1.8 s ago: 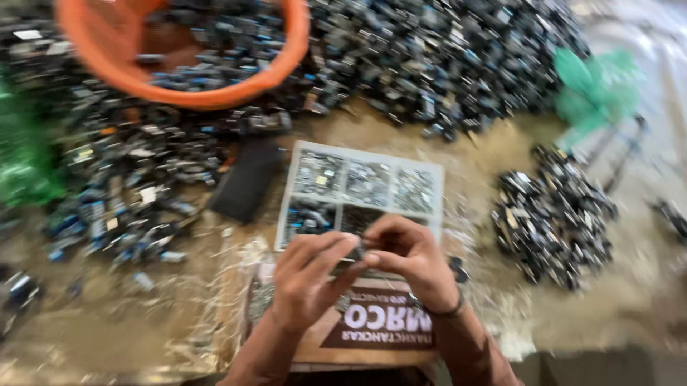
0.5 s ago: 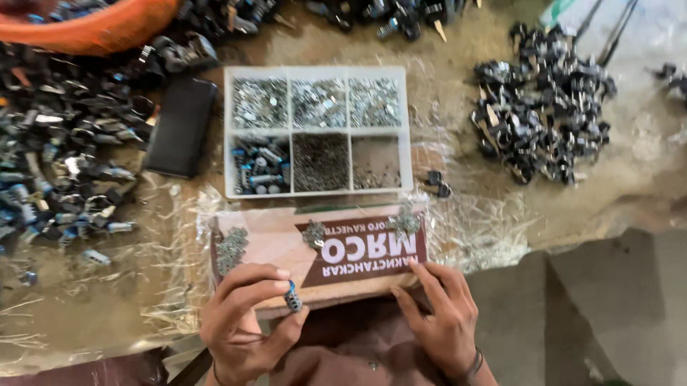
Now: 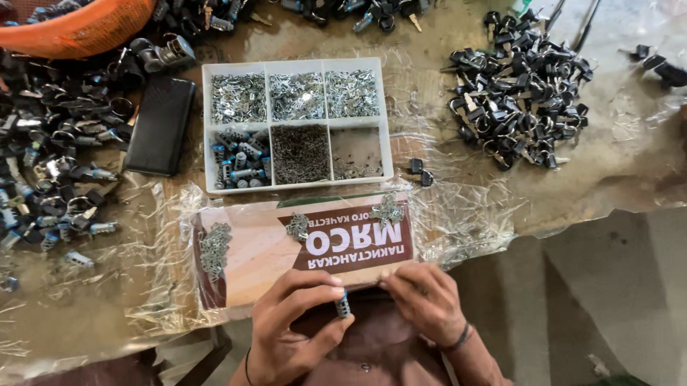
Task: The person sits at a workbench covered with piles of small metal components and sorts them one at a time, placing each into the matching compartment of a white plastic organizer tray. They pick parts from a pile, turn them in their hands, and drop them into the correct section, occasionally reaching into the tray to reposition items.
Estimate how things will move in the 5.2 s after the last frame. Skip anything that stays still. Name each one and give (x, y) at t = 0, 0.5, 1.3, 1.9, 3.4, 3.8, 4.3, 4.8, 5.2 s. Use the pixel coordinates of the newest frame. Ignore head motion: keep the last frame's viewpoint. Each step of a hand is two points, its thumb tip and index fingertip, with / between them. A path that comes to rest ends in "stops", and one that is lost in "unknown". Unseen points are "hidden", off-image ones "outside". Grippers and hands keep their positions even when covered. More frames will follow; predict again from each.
silver lock cylinder with blue end: (342, 305) (372, 338) (356, 311) (310, 321) (255, 349) (260, 344) (284, 331) (273, 315) (286, 317)
left hand: (346, 318)/(338, 289) (373, 354)/(370, 324) (354, 325)/(353, 297) (302, 339)/(292, 310) (261, 367)/(245, 332) (262, 358)/(249, 329) (274, 347)/(264, 320) (277, 328)/(264, 302) (290, 328)/(277, 302)
right hand: (384, 285)/(387, 272) (398, 333)/(402, 327) (370, 305)/(371, 302) (318, 310)/(316, 293) (296, 341)/(297, 334) (295, 345)/(290, 341) (305, 325)/(307, 306) (320, 297)/(343, 258) (318, 311)/(332, 272)

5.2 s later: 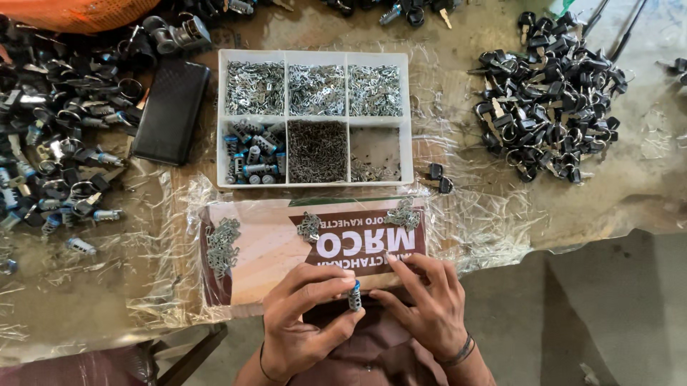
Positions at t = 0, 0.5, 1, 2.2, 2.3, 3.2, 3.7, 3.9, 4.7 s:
silver lock cylinder with blue end: (355, 296) (366, 296) (390, 293) (372, 295) (370, 294) (360, 283) (383, 291) (391, 299) (377, 305)
left hand: (357, 307)/(349, 280) (367, 309)/(360, 282) (389, 307)/(385, 277) (367, 310)/(365, 279) (367, 308)/(366, 279) (358, 298)/(355, 270) (382, 307)/(381, 276) (389, 317)/(387, 280) (376, 321)/(374, 290)
right hand: (373, 293)/(391, 253) (386, 286)/(423, 233) (411, 297)/(417, 291) (382, 298)/(383, 289) (383, 301)/(387, 290) (376, 273)/(406, 231) (395, 294)/(402, 288) (397, 324)/(401, 318) (390, 312)/(392, 304)

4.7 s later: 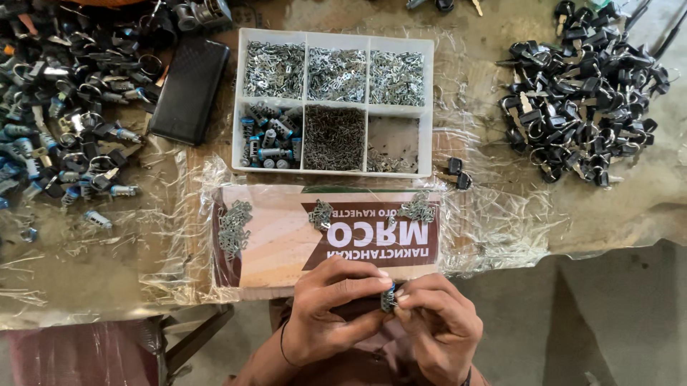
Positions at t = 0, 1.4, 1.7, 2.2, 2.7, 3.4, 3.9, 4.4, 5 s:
silver lock cylinder with blue end: (388, 298) (135, 301) (202, 285) (183, 315) (303, 346) (338, 342) (345, 333) (261, 303) (261, 299)
left hand: (385, 314)/(387, 282) (156, 312)/(112, 291) (212, 300)/(185, 273) (197, 327)/(162, 304) (305, 358)/(294, 331) (338, 354)/(332, 325) (338, 347)/(334, 319) (269, 316)/(247, 290) (268, 310)/(249, 284)
right hand: (400, 306)/(403, 298) (215, 295)/(228, 251) (282, 291)/(268, 270) (267, 323)/(266, 282) (360, 325)/(359, 317) (351, 342)/(360, 343) (367, 330)/(362, 318) (301, 277)/(303, 251) (309, 278)/(314, 252)

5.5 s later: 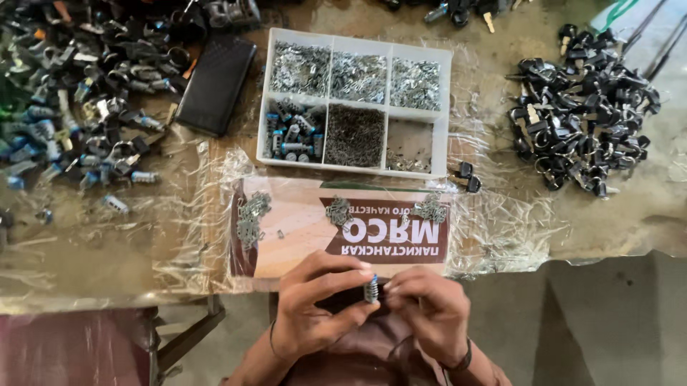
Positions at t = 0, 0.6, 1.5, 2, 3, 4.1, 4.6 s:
silver lock cylinder with blue end: (371, 288) (397, 300) (411, 294) (408, 276) (433, 270) (458, 197) hidden
pair of black-headed keys on a ring: (468, 177) (468, 177) (468, 177) (473, 185) (423, 273) (463, 210) hidden
left hand: (370, 303)/(367, 273) (397, 317)/(395, 283) (410, 307)/(421, 277) (398, 287)/(411, 265) (424, 278)/(430, 264) (321, 240)/(273, 203) (290, 204)/(228, 165)
right hand: (389, 297)/(392, 290) (404, 306)/(413, 297) (413, 297)/(414, 279) (491, 178)/(514, 164) (446, 276)/(450, 260) (486, 226)/(485, 186) (448, 252)/(445, 226)

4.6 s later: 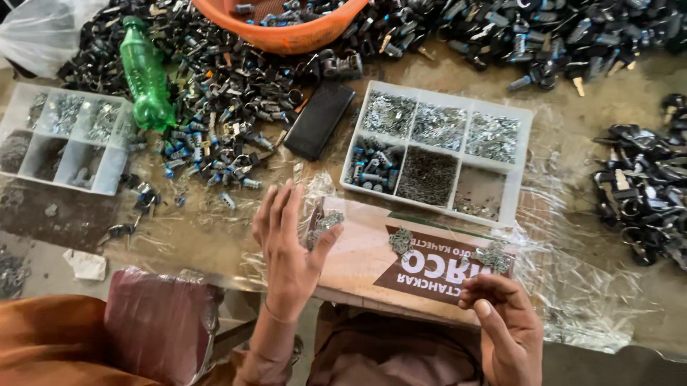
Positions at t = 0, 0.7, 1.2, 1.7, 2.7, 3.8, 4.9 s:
silver lock cylinder with blue end: hidden (419, 215) (438, 211) (408, 83) (404, 80) (411, 96) (420, 95)
left hand: (340, 226)/(299, 187) (400, 211)/(397, 196) (432, 218)/(441, 184) (415, 99)/(407, 61) (409, 94)/(397, 61) (413, 98)/(411, 58) (422, 94)/(418, 60)
right hand: (482, 305)/(483, 279) (475, 279)/(495, 259) (443, 217)/(446, 193) (434, 82)/(439, 74) (421, 96)/(422, 98) (422, 111)/(423, 105) (429, 104)/(430, 103)

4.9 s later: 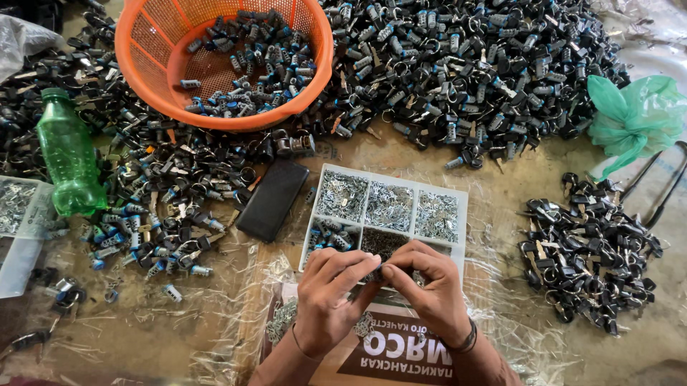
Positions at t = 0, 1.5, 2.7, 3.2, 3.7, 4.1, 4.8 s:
silver lock cylinder with blue end: (378, 273) (369, 275) (368, 282) (366, 282) stops
left hand: (380, 279)/(376, 258) (371, 282)/(364, 259) (374, 293)/(362, 264) (366, 296)/(361, 266) stops
right hand: (386, 273)/(386, 270) (383, 280)/(381, 274) (382, 281)/(380, 276) (379, 280)/(380, 275) (381, 280)/(378, 278) (378, 285)/(377, 280) (378, 286)/(376, 282)

